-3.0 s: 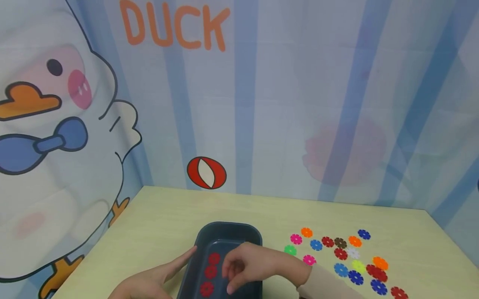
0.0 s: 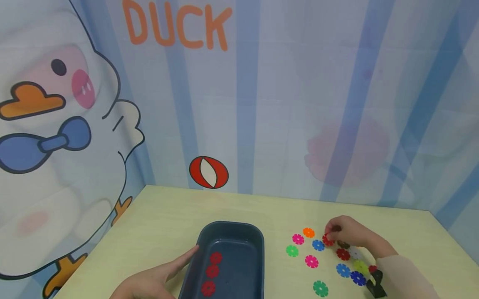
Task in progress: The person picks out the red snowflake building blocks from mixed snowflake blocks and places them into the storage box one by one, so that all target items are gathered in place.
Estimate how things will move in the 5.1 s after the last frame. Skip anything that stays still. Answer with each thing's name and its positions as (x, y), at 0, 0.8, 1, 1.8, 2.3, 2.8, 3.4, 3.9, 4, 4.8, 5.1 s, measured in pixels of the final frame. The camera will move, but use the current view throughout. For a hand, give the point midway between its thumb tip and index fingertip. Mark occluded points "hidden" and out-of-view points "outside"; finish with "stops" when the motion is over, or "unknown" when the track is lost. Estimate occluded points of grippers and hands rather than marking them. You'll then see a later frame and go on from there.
red snowflake block: (328, 240) (289, 241) (277, 247) (231, 281) (222, 294) stops
right hand: (319, 230) (283, 231) (271, 238) (230, 267) (222, 279) (221, 282) (229, 265) (268, 246) (277, 244) (325, 242) (329, 244)

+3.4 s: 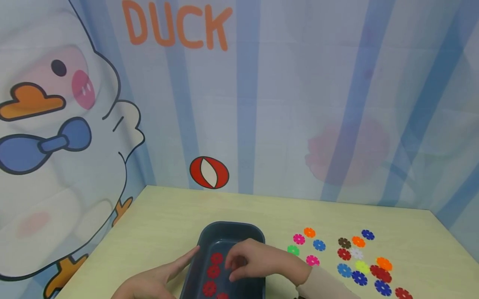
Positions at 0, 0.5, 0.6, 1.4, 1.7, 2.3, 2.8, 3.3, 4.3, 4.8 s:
red snowflake block: (344, 253) (344, 253) (344, 253) (344, 253) (344, 253) (343, 252) (339, 252) (338, 251) (308, 242) (272, 248)
right hand: (230, 265) (269, 246) (278, 244) (326, 242) (330, 244) (330, 244) (326, 246) (326, 245) (300, 234) (268, 240)

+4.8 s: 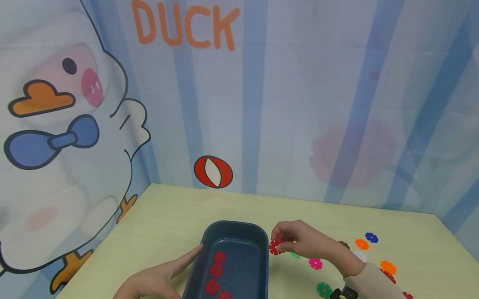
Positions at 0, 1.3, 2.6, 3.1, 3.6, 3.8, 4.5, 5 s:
red snowflake block: (275, 248) (228, 279) stops
right hand: (271, 240) (227, 267) (225, 268) (241, 260) (292, 259) (311, 259) (357, 255) (368, 265)

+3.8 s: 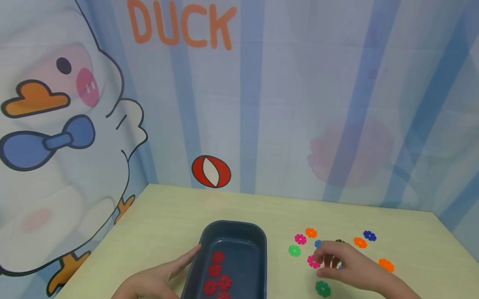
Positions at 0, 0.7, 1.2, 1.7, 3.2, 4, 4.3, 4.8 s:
red snowflake block: (386, 276) (386, 276) (386, 276) (384, 272) (342, 252) (263, 244) (243, 244) (230, 257)
right hand: (309, 258) (355, 253) (367, 263) (369, 267) (329, 243) (259, 235) (241, 237) (229, 247)

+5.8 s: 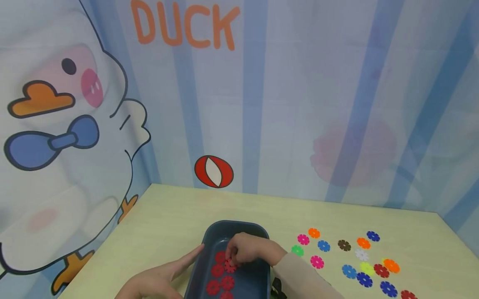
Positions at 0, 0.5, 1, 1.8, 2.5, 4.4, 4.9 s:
right hand: (232, 253) (232, 254) (232, 254) (238, 247) (306, 259) unknown

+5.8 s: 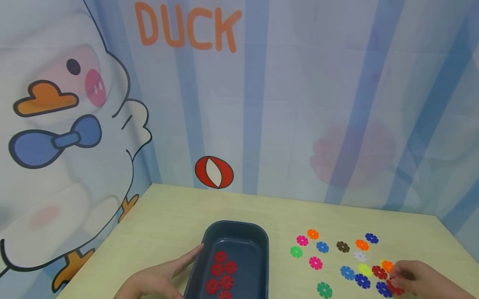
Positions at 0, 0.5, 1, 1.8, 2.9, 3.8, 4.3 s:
red snowflake block: (395, 286) (358, 268) (316, 258) (260, 241) (233, 253) (233, 256) (233, 258)
right hand: (376, 272) (344, 256) (307, 246) (255, 233) (231, 242) stops

